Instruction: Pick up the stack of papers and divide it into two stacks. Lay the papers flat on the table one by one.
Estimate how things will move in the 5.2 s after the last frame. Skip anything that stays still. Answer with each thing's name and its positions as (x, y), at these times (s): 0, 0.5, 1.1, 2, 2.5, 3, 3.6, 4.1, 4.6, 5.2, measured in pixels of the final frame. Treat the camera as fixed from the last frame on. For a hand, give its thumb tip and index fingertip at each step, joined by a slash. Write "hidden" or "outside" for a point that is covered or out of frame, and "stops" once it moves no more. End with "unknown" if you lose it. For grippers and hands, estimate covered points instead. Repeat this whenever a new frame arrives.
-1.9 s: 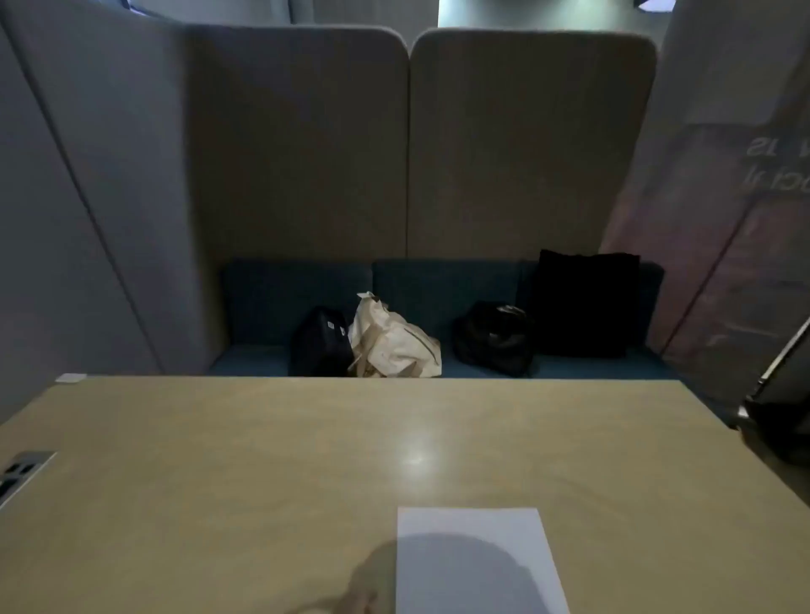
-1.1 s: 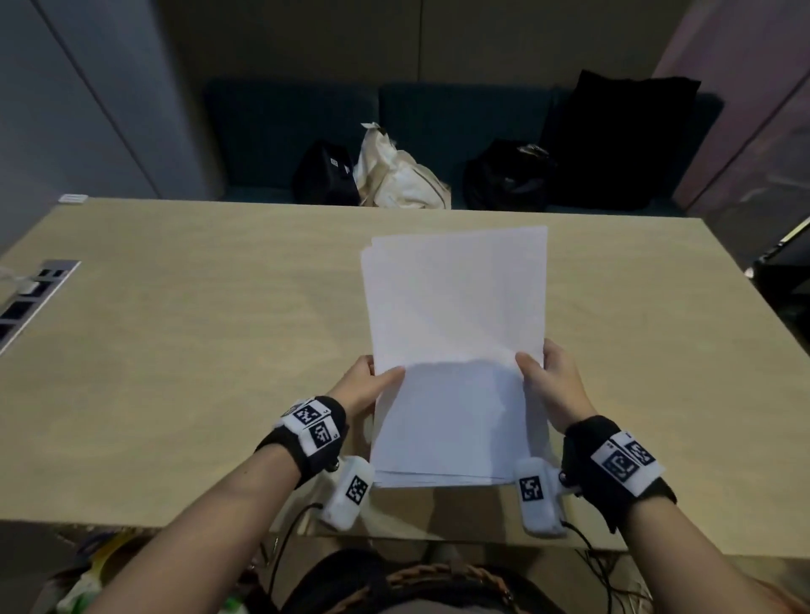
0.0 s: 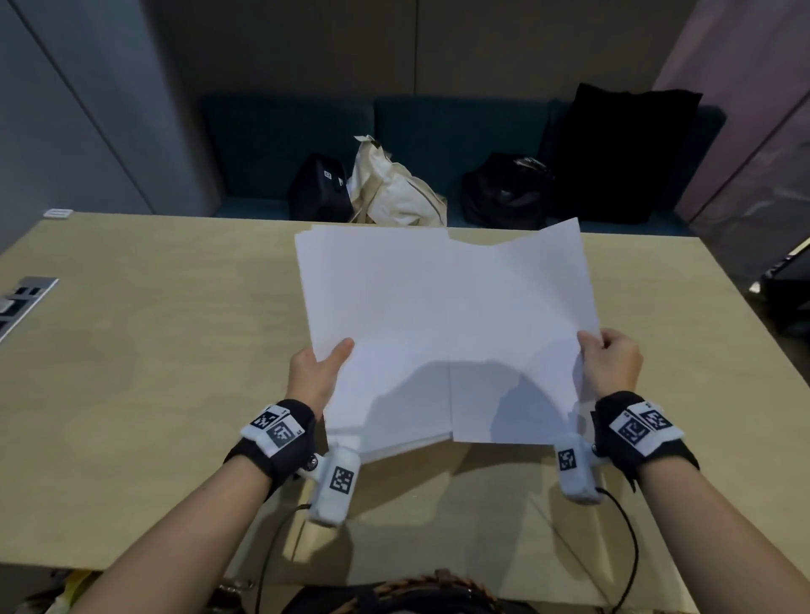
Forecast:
stack of white papers: (382, 339) (409, 322) (453, 346) (474, 338) (476, 339) (486, 332) (493, 326) (491, 319) (452, 317) (404, 310)
white paper sheet: (521, 337) (583, 353) (658, 306) (676, 300) (682, 300) (681, 298) stops
white paper sheet: hidden hidden hidden hidden hidden hidden hidden (499, 308) (525, 286) (534, 293)
left hand: (349, 338)/(344, 340) (375, 326)/(362, 324) (421, 341)/(407, 337) (445, 331)/(437, 329) (447, 331)/(439, 329) (454, 325)/(446, 322) (460, 316)/(450, 315) (459, 312)/(446, 310) (425, 312)/(413, 310) (373, 313)/(360, 320)
right hand: (587, 333)/(579, 340) (562, 377)/(563, 359) (628, 347)/(635, 333) (650, 348)/(653, 336) (657, 349)/(661, 337) (643, 347)/(653, 336) (638, 320)/(641, 317) (572, 321)/(596, 335) (591, 295)/(586, 302) (583, 306)/(593, 297)

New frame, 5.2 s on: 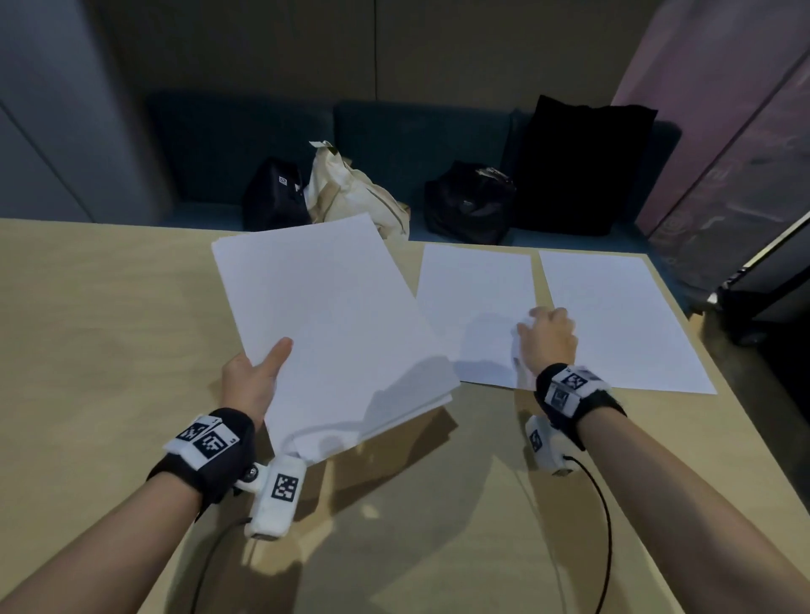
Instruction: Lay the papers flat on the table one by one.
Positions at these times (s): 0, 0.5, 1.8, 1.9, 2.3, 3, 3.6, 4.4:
stack of white papers: (333, 332) (364, 355) (380, 361) (380, 362) (374, 365) (346, 344) (183, 346) (189, 357)
white paper sheet: (477, 311) (495, 305) stops
white paper sheet: hidden hidden hidden hidden hidden (367, 337) (360, 301) (353, 292)
left hand: (288, 339)/(278, 344) (317, 358)/(311, 354) (334, 360)/(328, 355) (334, 360)/(327, 355) (328, 363)/(321, 357) (302, 347)/(295, 345) (127, 355)/(126, 355) (132, 361)/(139, 359)
right hand: (522, 327)/(534, 318) (495, 363)/(495, 343) (593, 368)/(590, 363) (582, 361)/(582, 352) (521, 367)/(518, 352) (434, 343)/(442, 329) (404, 328)/(400, 308) (357, 354)/(356, 338)

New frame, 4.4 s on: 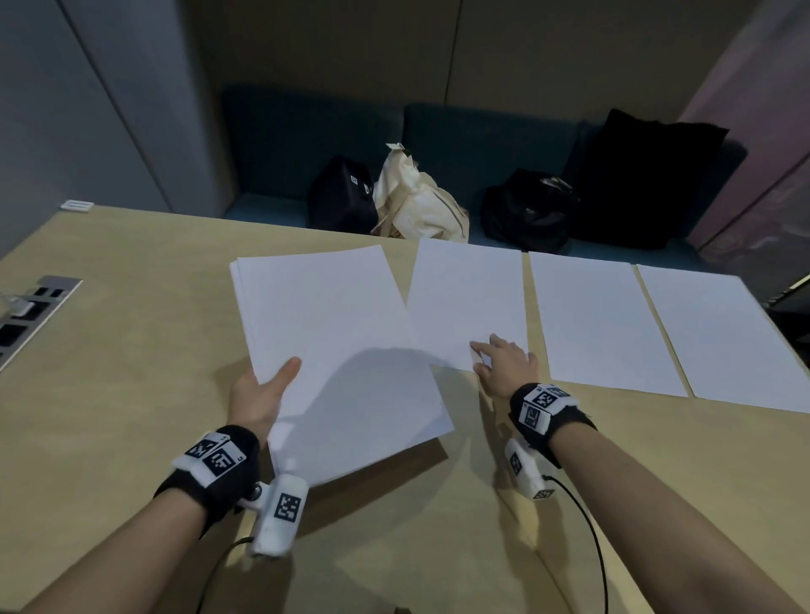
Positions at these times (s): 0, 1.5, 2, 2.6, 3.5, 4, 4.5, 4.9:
stack of white papers: (339, 357) (316, 347) (226, 348) (203, 343) (231, 345) (229, 342) (128, 371) (44, 382)
white paper sheet: hidden hidden hidden hidden hidden (168, 320) (188, 263) (144, 274)
left hand: (296, 359)/(291, 357) (265, 347)/(261, 350) (171, 353)/(173, 355) (152, 356)/(157, 361) (175, 352)/(180, 353) (175, 345)/(178, 350) (78, 385)/(87, 394) outside
right hand: (480, 361)/(473, 345) (406, 341)/(411, 327) (409, 292)/(408, 295) (388, 309)/(400, 293) (342, 313)/(341, 313) (314, 317)/(321, 312) (315, 276)/(322, 272) (261, 286)/(265, 282)

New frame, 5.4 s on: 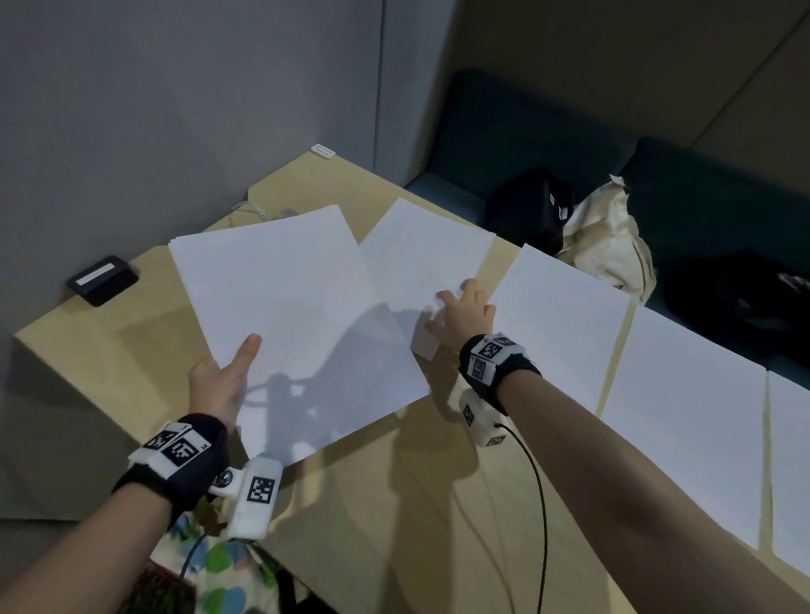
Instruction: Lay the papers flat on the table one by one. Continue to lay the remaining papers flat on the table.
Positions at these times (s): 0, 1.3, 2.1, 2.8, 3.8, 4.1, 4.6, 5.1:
stack of white papers: (297, 329) (347, 334) (437, 367) (507, 380) (520, 415) (522, 413) (517, 430) (630, 493)
white paper sheet: hidden hidden (340, 313) (320, 393) (303, 393) (300, 395) (288, 383) (288, 383)
left hand: (255, 332)/(244, 354) (300, 326)/(301, 330) (341, 352)/(345, 365) (267, 387)/(255, 384) (335, 445)/(328, 372) (353, 413)/(341, 358) (432, 403)/(428, 386) (465, 439)/(449, 438)
right hand: (431, 317)/(442, 293) (408, 329)/(435, 346) (500, 390)/(500, 407) (550, 429)/(547, 419) (567, 469)/(563, 457) (568, 469)/(567, 457) (567, 489)/(557, 479) (681, 555)/(671, 537)

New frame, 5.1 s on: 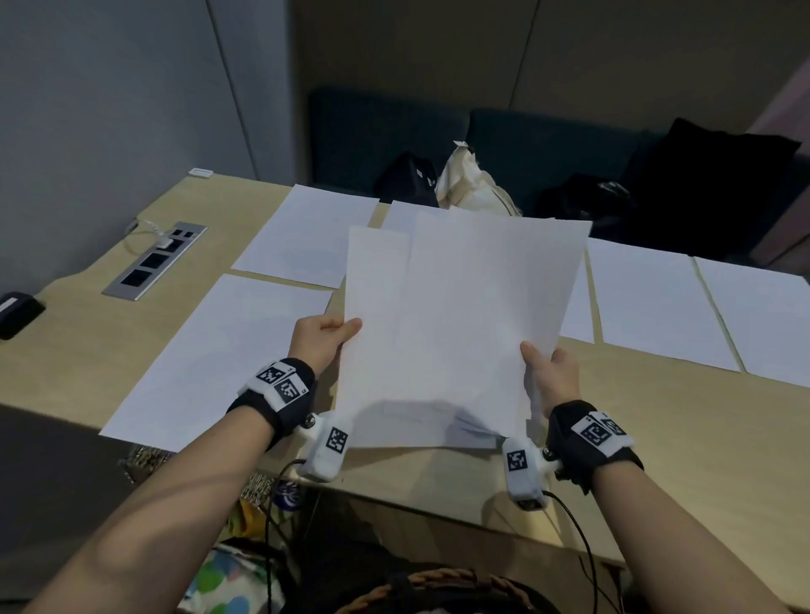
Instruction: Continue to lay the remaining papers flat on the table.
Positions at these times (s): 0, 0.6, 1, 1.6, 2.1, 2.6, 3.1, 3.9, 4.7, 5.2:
stack of white papers: (487, 323) (543, 333) (554, 341) (555, 362) (550, 362) (567, 373) (660, 398) (712, 414) (694, 421) (727, 436)
white paper sheet: (386, 339) (386, 402) (385, 390) (383, 388) (375, 389) stops
white paper sheet: hidden hidden hidden hidden hidden hidden (534, 405) (527, 426) (530, 425) (524, 417)
left hand: (359, 322)/(352, 332) (339, 370)/(322, 352) (417, 416)/(400, 358) (413, 415)/(402, 357) (447, 354)/(433, 340) (500, 367)/(491, 351) (510, 390)/(495, 382) (547, 456)/(537, 397) (583, 415)/(559, 380) (638, 413)/(615, 376)
right hand: (524, 344)/(522, 341) (577, 370)/(578, 365) (592, 376)/(593, 372) (598, 390)/(601, 387) (597, 390)/(598, 387) (626, 392)/(621, 382) (699, 429)/(695, 424) (766, 450)/(762, 447) (758, 453)/(748, 448) (785, 465)/(773, 459)

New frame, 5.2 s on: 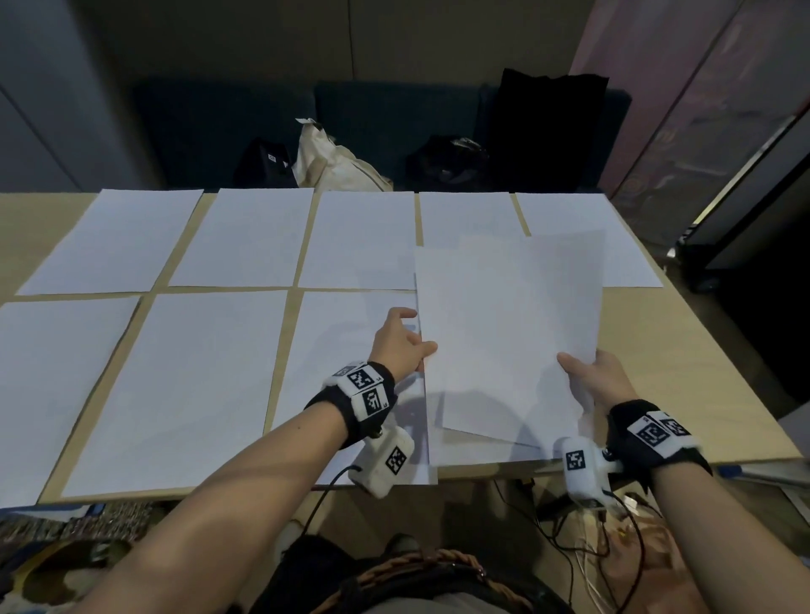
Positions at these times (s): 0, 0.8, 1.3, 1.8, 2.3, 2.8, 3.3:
white paper sheet: hidden (503, 380) (518, 382) stops
white paper sheet: hidden (633, 375) (660, 378) stops
left hand: (431, 343)/(415, 314) (469, 392)/(458, 358) (501, 438)/(499, 378) (485, 438)/(487, 374) stops
right hand: (561, 357)/(560, 354) (638, 365)/(655, 349) (607, 401)/(610, 374) (616, 407)/(619, 378) stops

